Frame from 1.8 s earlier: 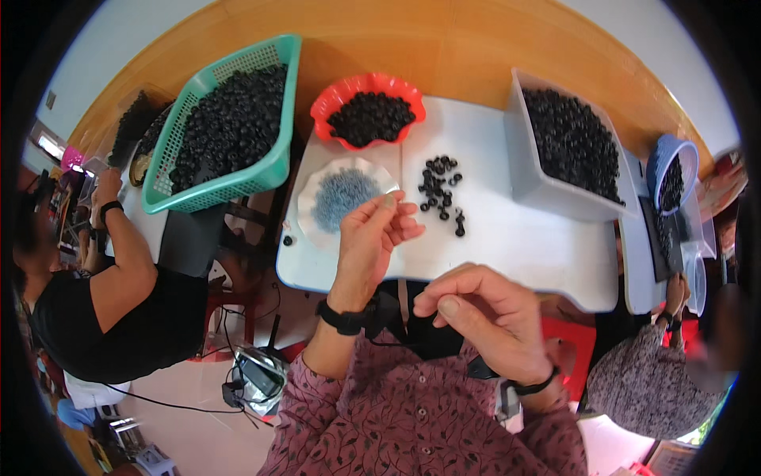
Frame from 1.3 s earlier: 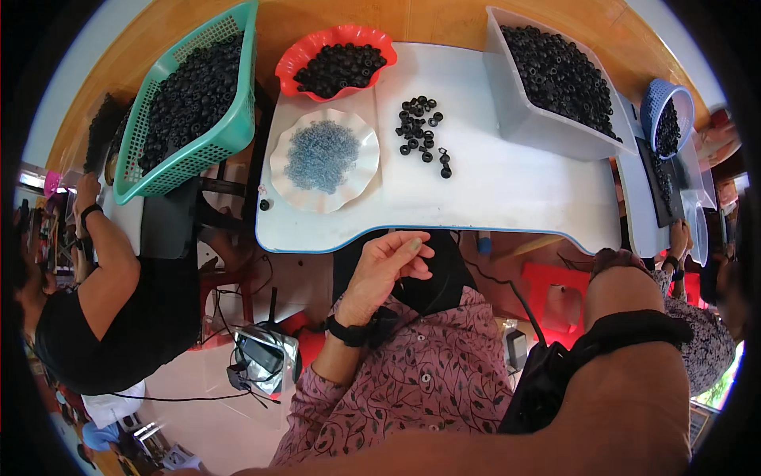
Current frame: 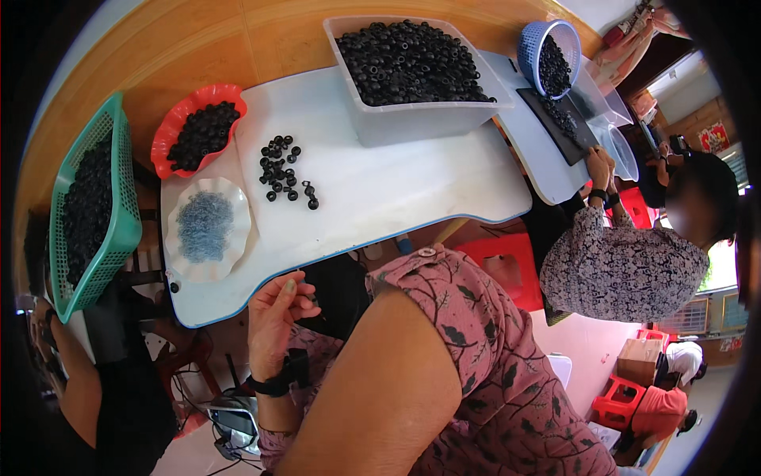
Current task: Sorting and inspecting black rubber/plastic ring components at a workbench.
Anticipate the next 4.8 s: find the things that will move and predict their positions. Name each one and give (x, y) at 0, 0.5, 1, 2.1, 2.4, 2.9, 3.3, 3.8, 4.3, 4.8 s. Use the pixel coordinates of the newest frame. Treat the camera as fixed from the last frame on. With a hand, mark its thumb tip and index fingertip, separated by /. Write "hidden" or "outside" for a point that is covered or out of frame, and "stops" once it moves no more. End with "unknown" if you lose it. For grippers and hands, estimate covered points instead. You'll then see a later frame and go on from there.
round black plastic shell: (313, 203) (313, 203) (313, 203) (297, 214) (311, 221) (311, 219) (279, 259) (262, 275) stops
left hand: (288, 282)/(300, 275) (273, 278)/(283, 271) (283, 274)/(289, 265) unknown
right hand: outside outside (321, 223)/(318, 208) (301, 220)/(297, 195) (311, 226)/(312, 200) (318, 228)/(315, 208) (292, 261)/(285, 248) (271, 274)/(262, 261) (242, 230)/(242, 225) (248, 229)/(248, 225)

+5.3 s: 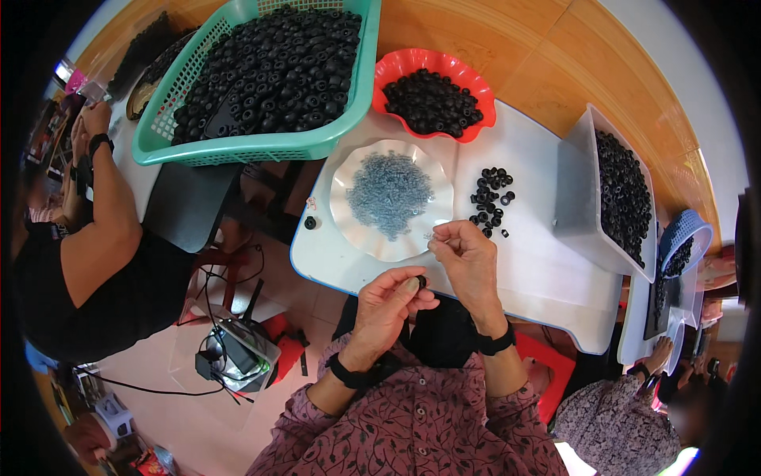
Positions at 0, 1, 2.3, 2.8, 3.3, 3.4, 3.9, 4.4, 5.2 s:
round black plastic shell: (421, 282) (426, 279) (435, 286) (440, 290) (437, 289) (436, 288) (443, 276) (452, 284) (460, 290)
small black plastic plunger: (487, 246) (487, 246) (487, 246) (487, 246) (484, 248) (489, 250) (474, 280) (472, 287) (474, 291)
tiny metal spring: (432, 240) (432, 277) hidden hidden hidden hidden hidden hidden hidden
left hand: (412, 282)/(423, 270) (414, 275)/(427, 264) (424, 280)/(439, 275) (432, 286)/(445, 276) (429, 284)/(443, 276) (428, 283)/(442, 275) (430, 273)/(448, 260) (441, 285)/(456, 271) (449, 290)/(464, 274)
right hand: (434, 243)/(440, 234) (438, 282)/(440, 274) (447, 288)/(450, 283) (474, 274)/(475, 272) (490, 251)/(489, 243) (490, 254)/(490, 242) (476, 284)/(476, 273) (472, 293)/(474, 281) (474, 296)/(476, 285)

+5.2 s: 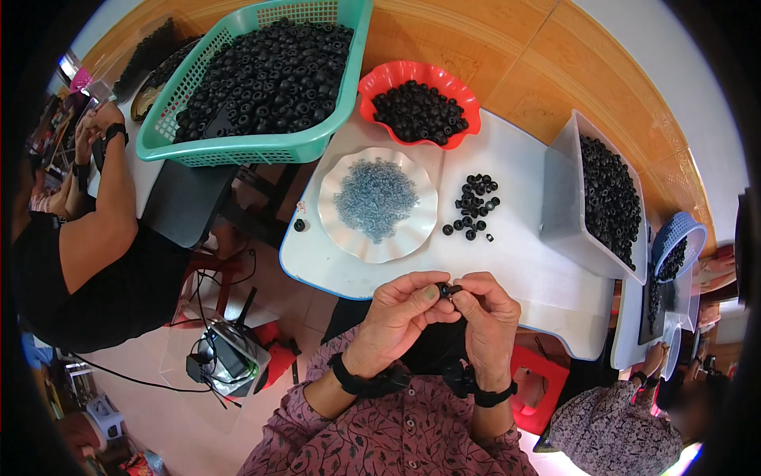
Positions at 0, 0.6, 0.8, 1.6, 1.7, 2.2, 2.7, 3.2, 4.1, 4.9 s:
round black plastic shell: (442, 289) (450, 291) (455, 292) (463, 297) (461, 297) (460, 301) (457, 304) (457, 302) (452, 300) (451, 305)
small black plastic plunger: (455, 289) (461, 290) (466, 292) (473, 298) (471, 298) (468, 303) (466, 307) (468, 305) (461, 302) hidden
left hand: (431, 289)/(446, 273) (438, 289)/(454, 276) (443, 292)/(459, 277) (450, 296)/(462, 283) (449, 296)/(461, 282) (446, 298)/(457, 287) (446, 305)/(457, 291) (442, 298)/(457, 287) (435, 298)/(449, 287) (438, 301)/(449, 293)
right hand: (456, 295)/(458, 285) (461, 295)/(464, 284) (466, 297)/(469, 286) (471, 303)/(477, 291) (469, 303)/(476, 292) (463, 309)/(468, 295) (464, 313)/(470, 300) (466, 310)/(471, 298) (460, 308)/(466, 298) (450, 311)/(459, 302)

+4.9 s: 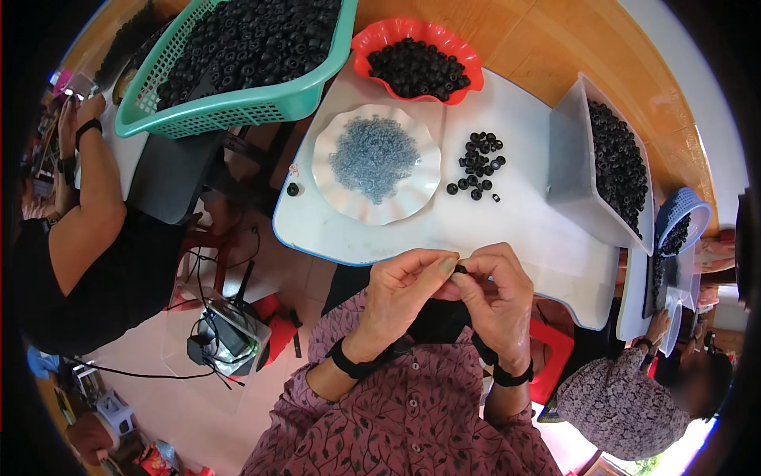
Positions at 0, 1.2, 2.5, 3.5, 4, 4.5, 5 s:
round black plastic shell: (459, 269) (439, 256) (446, 262) (452, 264) (455, 266) (458, 269) (461, 271)
small black plastic plunger: hidden (455, 276) hidden hidden hidden hidden (471, 272)
left hand: (445, 265)/(456, 257) (424, 251)/(446, 241) (428, 257)/(451, 246) (436, 257)/(456, 252) (447, 269)/(458, 256) stops
right hand: (459, 276)/(468, 266) (472, 273)/(469, 261) (457, 275)/(464, 249) (461, 274)/(466, 250) (457, 280)/(462, 262) (458, 284)/(463, 268) (470, 280)/(472, 265)

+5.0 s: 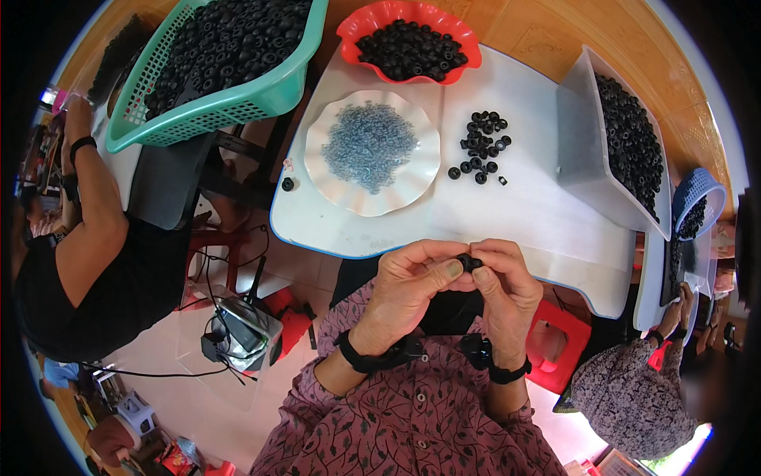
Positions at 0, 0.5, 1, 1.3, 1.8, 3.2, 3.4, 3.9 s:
right hand: (474, 271)/(477, 255) (473, 272)/(477, 254) (476, 271)/(480, 257) (476, 270)/(479, 256) (474, 268)/(478, 254) (469, 266)/(471, 252) (466, 266)/(469, 253) (456, 271)/(463, 257)

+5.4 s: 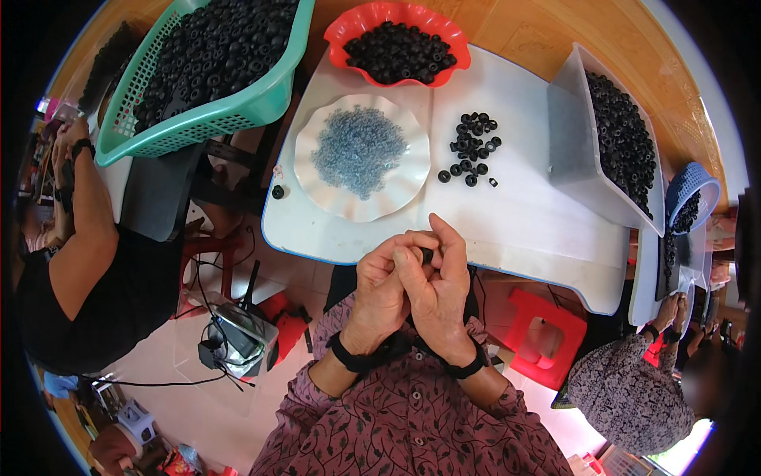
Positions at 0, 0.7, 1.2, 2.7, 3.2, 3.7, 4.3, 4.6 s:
left hand: (420, 255)/(433, 242) (398, 243)/(422, 237) (427, 267)/(425, 238) (420, 236)/(423, 224) (418, 240)/(421, 226) stops
right hand: (401, 256)/(435, 219) (431, 259)/(434, 228) (440, 255)/(433, 241) outside (474, 271)/(475, 255) (485, 196)/(480, 172) (528, 164)/(529, 131) (531, 149)/(526, 132)

